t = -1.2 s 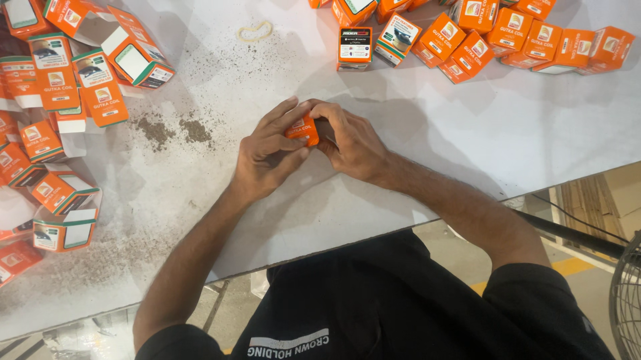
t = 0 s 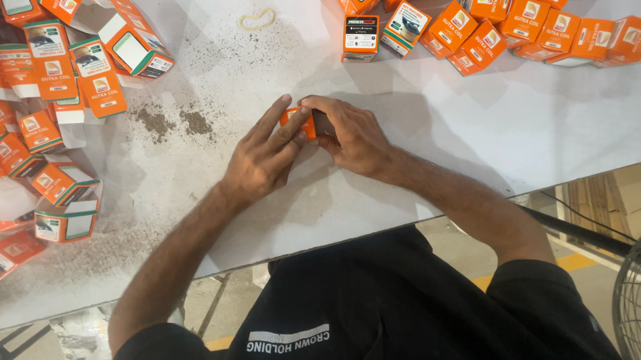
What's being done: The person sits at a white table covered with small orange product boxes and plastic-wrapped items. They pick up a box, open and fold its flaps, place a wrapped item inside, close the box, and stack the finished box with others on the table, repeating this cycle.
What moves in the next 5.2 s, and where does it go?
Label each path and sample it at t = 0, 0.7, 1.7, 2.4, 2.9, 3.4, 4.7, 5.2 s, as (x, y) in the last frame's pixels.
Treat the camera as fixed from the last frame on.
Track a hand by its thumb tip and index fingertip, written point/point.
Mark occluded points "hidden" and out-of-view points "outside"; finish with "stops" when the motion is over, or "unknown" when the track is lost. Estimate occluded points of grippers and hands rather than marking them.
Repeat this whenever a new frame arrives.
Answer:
small orange product box: (298, 124) (304, 130) (284, 123) (286, 124) (289, 115) stops
left hand: (296, 143)/(298, 135) (305, 154)/(307, 142) (268, 119)/(263, 99) (292, 125)/(282, 106) (287, 127)/(284, 102) (285, 128)/(281, 103) (291, 138)/(280, 106) (288, 125)/(277, 101)
right hand: (312, 141)/(308, 100) (312, 138)/(301, 100) (303, 144)/(297, 121) (305, 143)/(305, 124) (306, 137)/(287, 112) (305, 139)/(296, 113) (304, 142)/(307, 122) (303, 141)/(308, 116)

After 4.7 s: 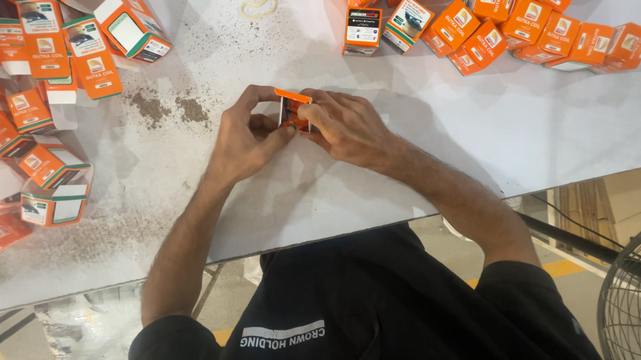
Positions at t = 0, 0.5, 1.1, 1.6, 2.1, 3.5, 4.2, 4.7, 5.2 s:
small orange product box: hidden hidden hidden hidden hidden (310, 66) (300, 75) (297, 80) (305, 91)
left hand: (289, 131)/(280, 98) (287, 118)/(277, 93) (281, 119)/(285, 99) (294, 141)/(295, 114) (297, 134)/(294, 124) unknown
right hand: (303, 136)/(306, 115) (302, 135)/(307, 109) (305, 133)/(298, 110) (307, 130)/(320, 112) (309, 132)/(326, 112) (313, 91)/(321, 46) (307, 99)/(303, 52) (303, 110)/(310, 65) (308, 120)/(313, 78)

